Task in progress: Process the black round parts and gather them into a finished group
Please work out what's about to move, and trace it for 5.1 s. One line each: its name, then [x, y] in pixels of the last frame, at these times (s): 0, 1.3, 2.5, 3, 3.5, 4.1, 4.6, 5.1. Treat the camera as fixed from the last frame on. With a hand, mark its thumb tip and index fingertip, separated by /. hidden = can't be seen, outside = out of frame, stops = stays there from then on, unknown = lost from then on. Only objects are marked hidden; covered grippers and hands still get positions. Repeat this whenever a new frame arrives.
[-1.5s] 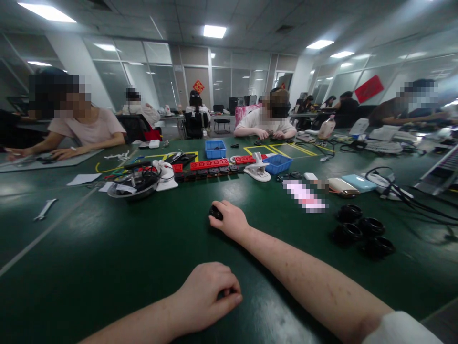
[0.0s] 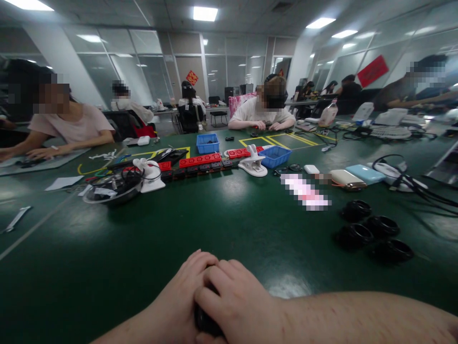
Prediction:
black round part: [207, 317] [206, 299] hidden [205, 299] [209, 310] [207, 305] [198, 308] [204, 292]
left hand: [219, 337]/[226, 280] [211, 307]/[220, 274] [209, 341]/[228, 279] [209, 312]/[219, 285] [207, 333]/[224, 272] [211, 320]/[225, 278] [213, 331]/[228, 269] [210, 293]/[217, 267]
right hand: [195, 343]/[200, 302] [197, 318]/[203, 289] outside/[185, 323] [206, 321]/[196, 311] [203, 336]/[182, 307] [201, 324]/[194, 301] outside/[198, 338] [197, 316]/[192, 279]

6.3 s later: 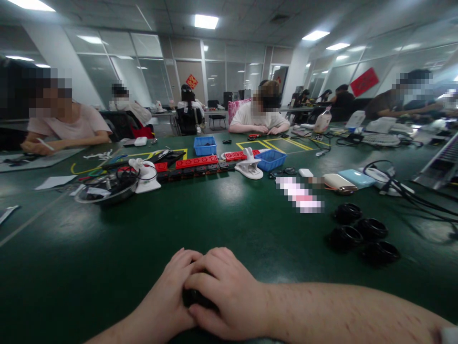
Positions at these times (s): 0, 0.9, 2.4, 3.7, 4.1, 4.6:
black round part: [198, 298] [202, 309] [199, 291] [193, 305] [198, 316] [200, 290]
left hand: [201, 302]/[214, 274] [199, 298]/[209, 272] [201, 300]/[212, 262] [193, 307]/[217, 263] [203, 299]/[213, 272] [205, 307]/[211, 275]
right hand: [192, 313]/[185, 290] [190, 328]/[188, 305] [188, 316]/[186, 284] [200, 321]/[183, 312] [184, 337]/[182, 318] [184, 322]/[190, 278]

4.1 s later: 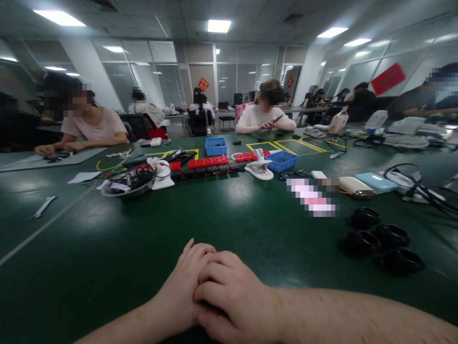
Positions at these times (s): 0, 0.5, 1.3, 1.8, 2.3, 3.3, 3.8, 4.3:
black round part: [211, 305] [213, 282] [208, 295] [213, 287] [209, 302] [209, 298] [208, 302] [207, 306]
left hand: [215, 291]/[224, 267] [217, 298]/[222, 269] [213, 290]/[223, 268] [217, 302]/[229, 262] [212, 302]/[229, 260] [210, 311]/[231, 265] [221, 301]/[225, 271] [208, 309]/[225, 262]
right hand: [200, 320]/[197, 304] [200, 308]/[204, 269] [203, 307]/[199, 295] [205, 304]/[200, 280] [205, 314]/[200, 305] [218, 317]/[207, 311] [207, 295]/[203, 300] [214, 320]/[198, 317]

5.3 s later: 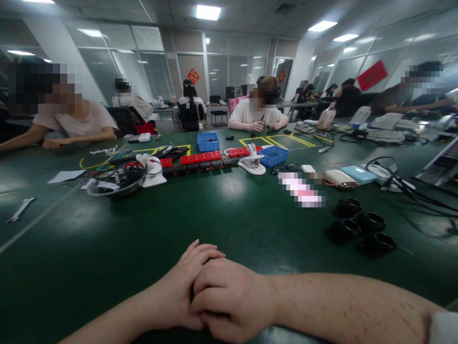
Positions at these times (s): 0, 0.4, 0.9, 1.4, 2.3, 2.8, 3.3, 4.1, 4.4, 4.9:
black round part: [197, 297] [206, 299] [208, 291] [197, 293] [207, 271] [210, 304] [203, 287] [209, 288] [208, 290] [206, 272]
left hand: [205, 313]/[225, 261] [216, 306]/[224, 261] [206, 303]/[226, 259] [206, 322]/[230, 257] [209, 280]/[218, 257] [203, 317]/[234, 267] [209, 298]/[219, 258] [203, 291]/[222, 262] [215, 297]/[221, 256] [208, 289]/[216, 261]
right hand: [205, 319]/[194, 315] [193, 327]/[193, 296] [201, 303]/[196, 288] [203, 334]/[192, 331] [201, 282]/[200, 262] [211, 322]/[194, 307] [198, 301]/[198, 277] [216, 301]/[194, 291] [198, 318]/[191, 283] [207, 287]/[200, 268]

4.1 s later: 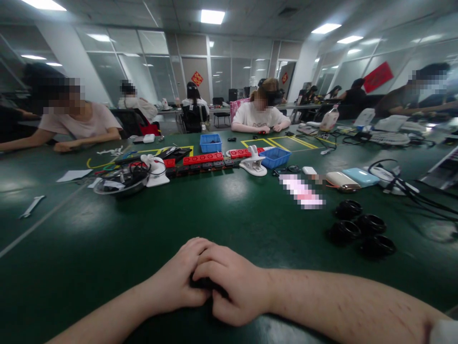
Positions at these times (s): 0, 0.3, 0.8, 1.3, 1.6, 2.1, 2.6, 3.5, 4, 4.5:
black round part: [208, 285] [207, 286] [206, 269] [196, 276] [210, 272] [209, 278] [199, 278] [209, 286] [210, 287] [209, 274]
left hand: [203, 287]/[221, 260] [214, 294]/[221, 255] [208, 287]/[215, 259] [204, 294]/[220, 262] [214, 311]/[217, 245] [206, 290]/[221, 261] [206, 296]/[225, 256] [206, 292]/[225, 261] [210, 302]/[229, 254] [206, 284]/[216, 261]
right hand: [215, 296]/[193, 286] [197, 311]/[191, 278] [207, 284]/[200, 266] [214, 298]/[196, 295] [196, 299]/[200, 257] [206, 290]/[201, 276] [213, 302]/[202, 305] [213, 291]/[205, 290] [205, 303]/[196, 281] [200, 289]/[201, 266]

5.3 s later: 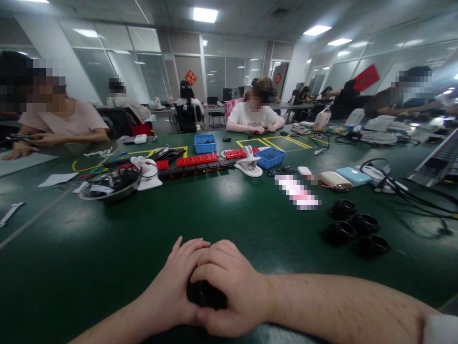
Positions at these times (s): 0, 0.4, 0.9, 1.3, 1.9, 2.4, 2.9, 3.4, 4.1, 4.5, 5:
black round part: [206, 293] [205, 288] [193, 298] [205, 295] [191, 294] [203, 295] [202, 293] [194, 304] [203, 293] [196, 309] [204, 291]
left hand: [210, 312]/[216, 255] [209, 298]/[215, 270] [208, 318]/[225, 267] [214, 333]/[216, 262] [196, 305]/[221, 269] [210, 314]/[218, 257] [205, 301]/[218, 275] [201, 310]/[222, 257] [201, 302]/[220, 266] [198, 312]/[223, 262] [209, 312]/[211, 259]
right hand: [196, 322]/[190, 290] [190, 314]/[194, 283] [207, 324]/[193, 323] [190, 325]/[187, 285] [205, 313]/[187, 310] [190, 327]/[187, 285] [193, 311]/[194, 288] [200, 326]/[191, 310] [193, 308]/[190, 286] [200, 318]/[184, 310] [185, 324]/[191, 271]

